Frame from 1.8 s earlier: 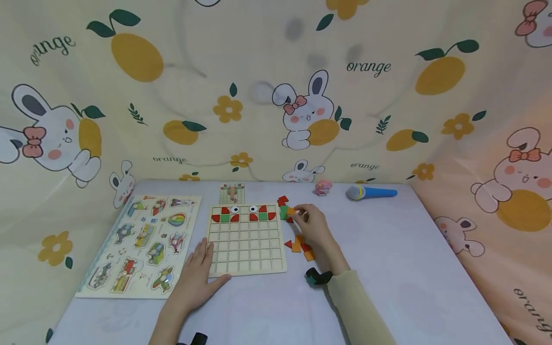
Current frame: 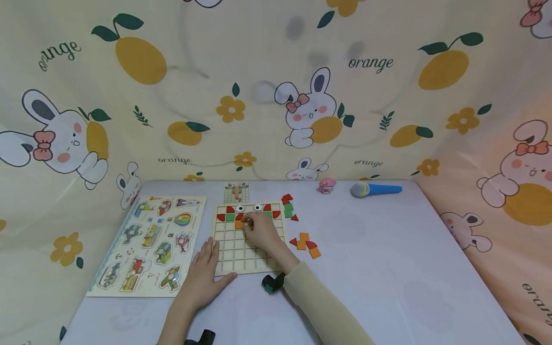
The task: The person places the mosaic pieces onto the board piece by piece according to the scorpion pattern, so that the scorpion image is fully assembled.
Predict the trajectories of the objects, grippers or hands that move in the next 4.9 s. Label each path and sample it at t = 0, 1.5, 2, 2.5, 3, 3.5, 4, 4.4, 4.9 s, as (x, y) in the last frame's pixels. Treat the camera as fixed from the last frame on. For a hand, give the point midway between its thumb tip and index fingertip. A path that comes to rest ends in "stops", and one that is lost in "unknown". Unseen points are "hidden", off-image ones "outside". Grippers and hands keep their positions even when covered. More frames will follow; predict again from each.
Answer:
orange square tile: (239, 225) (241, 224) (297, 220) (300, 220) (302, 220) stops
green square tile: (288, 214) (288, 214) (288, 214) (289, 214) (291, 214) (267, 216) (239, 226) stops
right hand: (247, 224) (247, 220) (301, 215) (292, 214) (295, 213) (271, 217) (243, 226) (244, 224) (255, 220)

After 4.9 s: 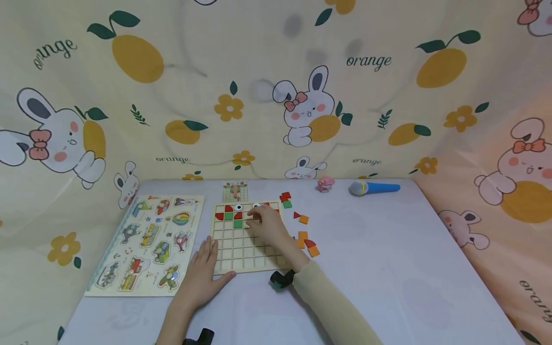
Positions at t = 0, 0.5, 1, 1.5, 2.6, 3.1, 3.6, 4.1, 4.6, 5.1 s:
red quarter-circle tile: (287, 195) (287, 195) (287, 195) (288, 194) (239, 232) stops
right hand: (253, 218) (292, 204) (293, 194) (292, 194) (245, 233) (244, 232) (244, 232) (244, 232) (246, 227) (304, 206)

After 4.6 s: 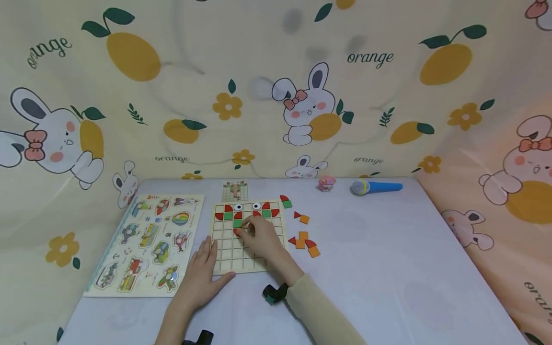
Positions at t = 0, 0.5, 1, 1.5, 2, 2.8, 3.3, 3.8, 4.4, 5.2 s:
green square tile: (287, 204) (287, 204) (287, 204) (287, 204) (290, 205) (261, 221) stops
right hand: (246, 227) (305, 206) (304, 214) (296, 205) (296, 206) (268, 221) (267, 222) (266, 222) (299, 207) (290, 200)

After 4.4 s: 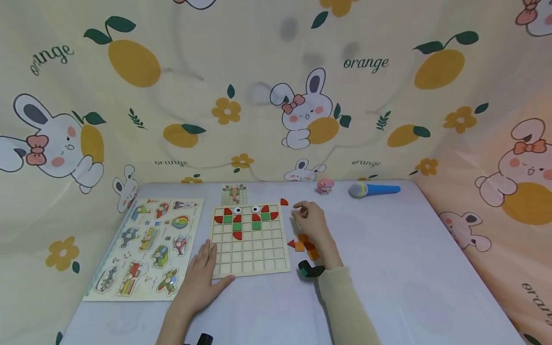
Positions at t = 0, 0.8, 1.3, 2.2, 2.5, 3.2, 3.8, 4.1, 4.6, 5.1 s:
red quarter-circle tile: (284, 202) (284, 202) (287, 205) (290, 205) (275, 219) (259, 233) stops
right hand: (298, 210) (289, 203) (292, 205) (292, 208) (278, 222) (266, 232) (261, 234) (267, 230) (308, 216) (311, 221)

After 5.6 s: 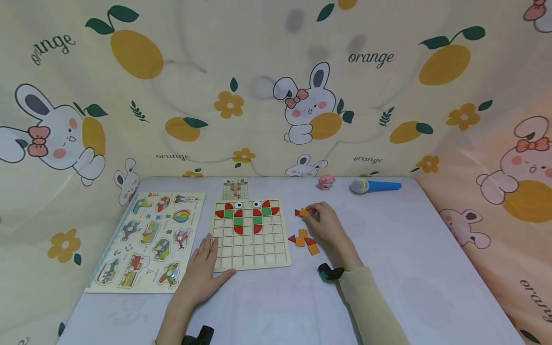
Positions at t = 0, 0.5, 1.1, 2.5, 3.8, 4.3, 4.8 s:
orange square tile: (304, 212) (259, 214) (248, 212) stops
orange square tile: (303, 233) (303, 233) (303, 233) (303, 233) (303, 225) (302, 224) (304, 220)
right hand: (308, 213) (266, 213) (254, 212) (297, 218) (310, 226) (310, 224) (310, 222)

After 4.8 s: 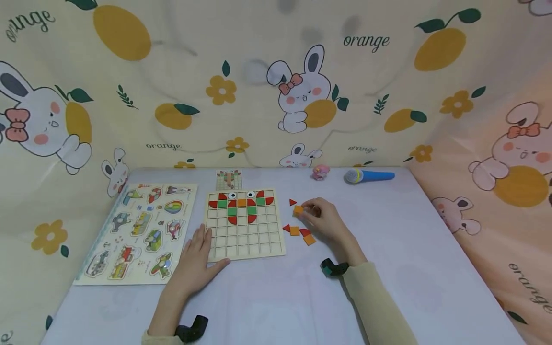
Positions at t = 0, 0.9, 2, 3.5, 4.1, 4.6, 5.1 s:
orange square tile: (298, 210) (242, 210) stops
orange square tile: (294, 231) hidden hidden (295, 228) (294, 221) (254, 216) (242, 219)
right hand: (304, 211) (249, 209) (271, 206) (303, 228) (300, 222) (262, 217) (249, 219)

